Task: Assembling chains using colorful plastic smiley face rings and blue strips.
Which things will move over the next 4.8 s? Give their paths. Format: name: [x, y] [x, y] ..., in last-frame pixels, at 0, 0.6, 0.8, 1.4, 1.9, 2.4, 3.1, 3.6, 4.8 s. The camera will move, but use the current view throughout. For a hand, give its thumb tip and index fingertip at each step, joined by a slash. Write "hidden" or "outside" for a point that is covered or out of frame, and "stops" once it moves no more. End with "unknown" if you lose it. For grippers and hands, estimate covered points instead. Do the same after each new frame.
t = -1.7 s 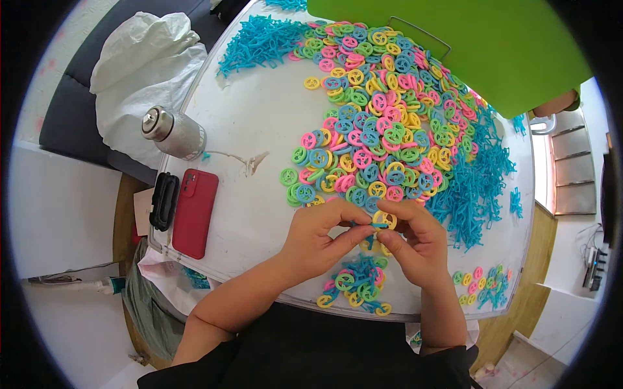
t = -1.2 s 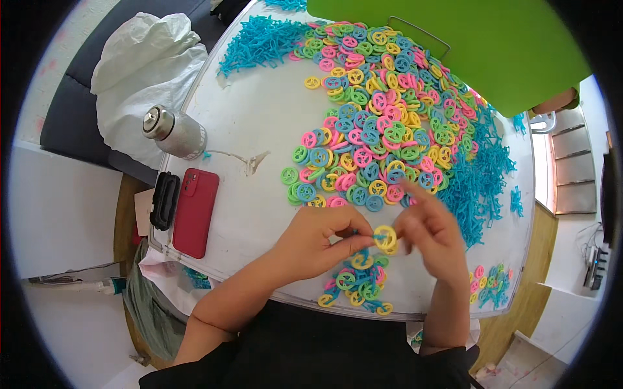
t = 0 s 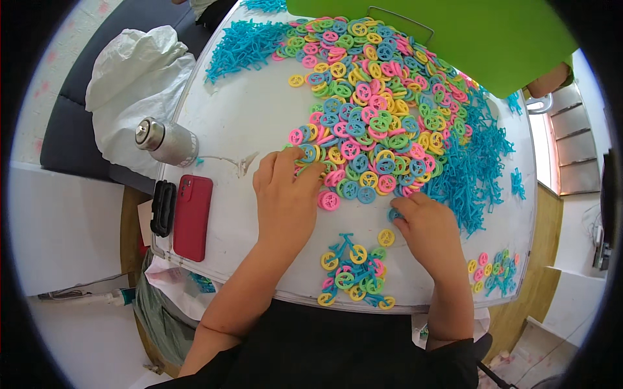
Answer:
yellow plastic ring: hidden [337, 189] [376, 226] [372, 228] [354, 222] hidden hidden hidden hidden
blue plastic ring: [395, 214] [424, 208] [397, 219] [389, 226] [395, 219] [400, 213] stops
blue plastic ring: hidden hidden hidden hidden hidden [493, 281] [493, 281] [491, 282] [446, 251]
left hand: [316, 185]/[320, 168] [325, 191]/[326, 179] [366, 225]/[368, 212] [362, 225]/[363, 214] [348, 218]/[352, 208] [356, 245]/[360, 239] [353, 230]/[355, 226] [339, 223]/[342, 219] [356, 230]/[359, 227]
right hand: [401, 222]/[400, 202] [426, 208]/[421, 189] [406, 214]/[395, 201] [390, 228]/[380, 208] [403, 231]/[406, 207] [377, 266]/[384, 242] [504, 288]/[511, 278] [481, 294]/[492, 284] [444, 266]/[452, 255]

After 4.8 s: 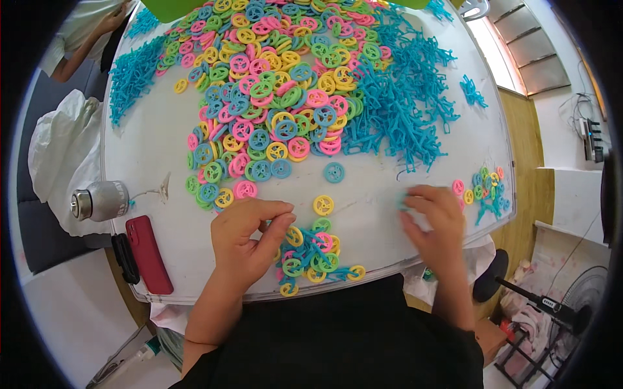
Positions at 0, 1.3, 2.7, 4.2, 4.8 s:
blue plastic ring: [334, 172] [341, 173] hidden [452, 200] [452, 200]
blue plastic ring: [402, 199] hidden hidden [458, 210] [458, 210]
blue plastic strip: hidden hidden hidden [277, 221] [233, 185]
left hand: [282, 213]/[284, 208] [270, 207]/[270, 202] [277, 212]/[277, 205] [275, 222]/[268, 208] [238, 194]/[225, 178]
right hand: [413, 214]/[416, 199] [358, 201]/[348, 177] [436, 165]/[441, 145] [328, 218]/[318, 199] [297, 186]/[288, 168]

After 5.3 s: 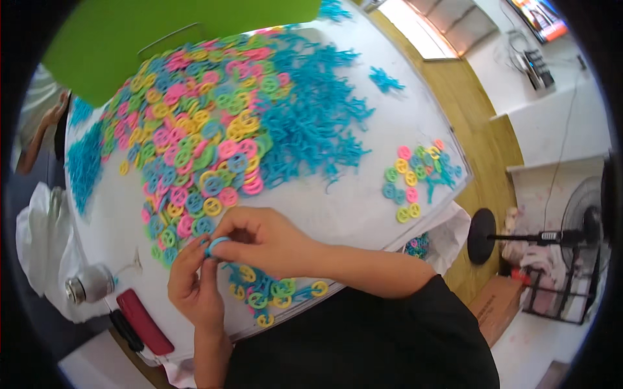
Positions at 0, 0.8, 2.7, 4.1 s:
blue plastic strip: [206, 247] [209, 260] [238, 258] [179, 254]
blue plastic ring: [218, 245] hidden [244, 239] [196, 254]
left hand: [212, 258]/[207, 246] [214, 263]/[191, 246] [250, 275]/[230, 256] [173, 253]/[166, 240]
right hand: [219, 248]/[218, 241] [222, 246]/[216, 233] [256, 240]/[244, 231] [235, 227]/[217, 217]

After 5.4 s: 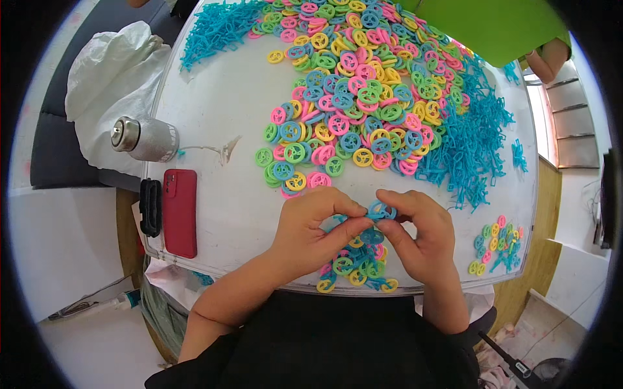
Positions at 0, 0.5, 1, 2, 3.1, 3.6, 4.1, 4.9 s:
blue plastic strip: [358, 218] [369, 236] [373, 249] hidden hidden hidden hidden hidden
blue plastic ring: [381, 211] [386, 233] [385, 242] hidden hidden hidden hidden hidden
blue plastic ring: [384, 209] [388, 232] [387, 241] hidden hidden hidden hidden hidden
blue plastic strip: hidden hidden hidden [342, 227] [336, 215] [340, 216] [357, 223] [355, 209]
blue plastic ring: hidden hidden hidden hidden [527, 257] [496, 246] [422, 222] [397, 201]
blue plastic ring: hidden hidden hidden hidden [515, 259] [518, 249] [498, 244] [417, 222]
left hand: [359, 224]/[357, 215] [369, 242]/[371, 226] [361, 222]/[366, 214] [341, 230]/[343, 219] [329, 208]/[331, 196] [332, 207]/[334, 194] [357, 230]/[361, 215] [357, 218]/[360, 202]
right hand: [380, 223]/[381, 191] [417, 222]/[420, 186] [450, 195]/[453, 180] [409, 241]/[419, 210] [525, 253]/[527, 245] [516, 249]/[520, 246] [429, 225]/[416, 206] [430, 199]/[401, 194]

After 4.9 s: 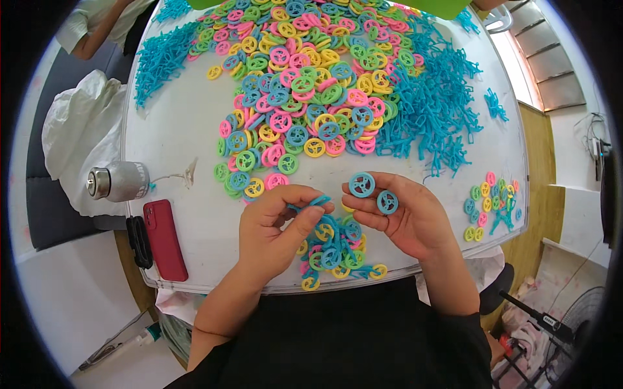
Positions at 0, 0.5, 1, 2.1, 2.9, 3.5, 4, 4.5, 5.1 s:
blue plastic strip: [313, 203] [333, 206] [340, 208] hidden [331, 223] [330, 198] [332, 203] [327, 220] [348, 242]
blue plastic ring: [361, 185] [361, 198] [354, 200] [354, 215] [311, 235] hidden hidden hidden [366, 240]
blue plastic ring: [387, 202] [379, 198] [376, 199] hidden [378, 217] [354, 199] [354, 197] [347, 213] [368, 238]
left hand: [318, 213]/[317, 195] [331, 217]/[331, 204] [334, 220]/[331, 205] [333, 220]/[330, 213] [344, 237]/[339, 203] [328, 214]/[328, 198] [331, 217]/[327, 205] [341, 231]/[328, 201] [350, 252]/[351, 230]
right hand: [396, 175]/[365, 177] [358, 201]/[351, 196] [353, 193]/[347, 194] [354, 230]/[342, 197] [349, 225]/[343, 215] [351, 203]/[352, 192] [352, 194]/[350, 182] [357, 220]/[339, 196] [407, 162]/[410, 145]

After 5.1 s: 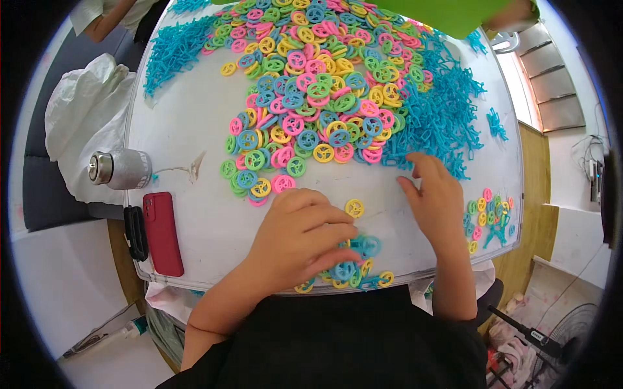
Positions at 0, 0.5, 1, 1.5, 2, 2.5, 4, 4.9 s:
yellow plastic ring: [354, 208] [354, 208] [350, 210] [431, 161] [402, 175] [383, 202] [351, 192] [338, 202]
blue plastic strip: hidden hidden hidden hidden [390, 163] [349, 234] [338, 190] [328, 206]
left hand: [351, 257]/[355, 235] [335, 223]/[334, 215] [324, 207]/[321, 203] [323, 210]/[325, 205] [325, 212]/[327, 208] [351, 240]/[351, 223] [338, 210]/[335, 189] [346, 220]/[330, 194]
right hand: [410, 174]/[414, 158] [423, 174]/[422, 167] [366, 220]/[352, 200] [420, 171]/[415, 160] [400, 182]/[392, 175] [363, 236]/[363, 230] [363, 183]/[354, 181] [359, 208]/[342, 182]

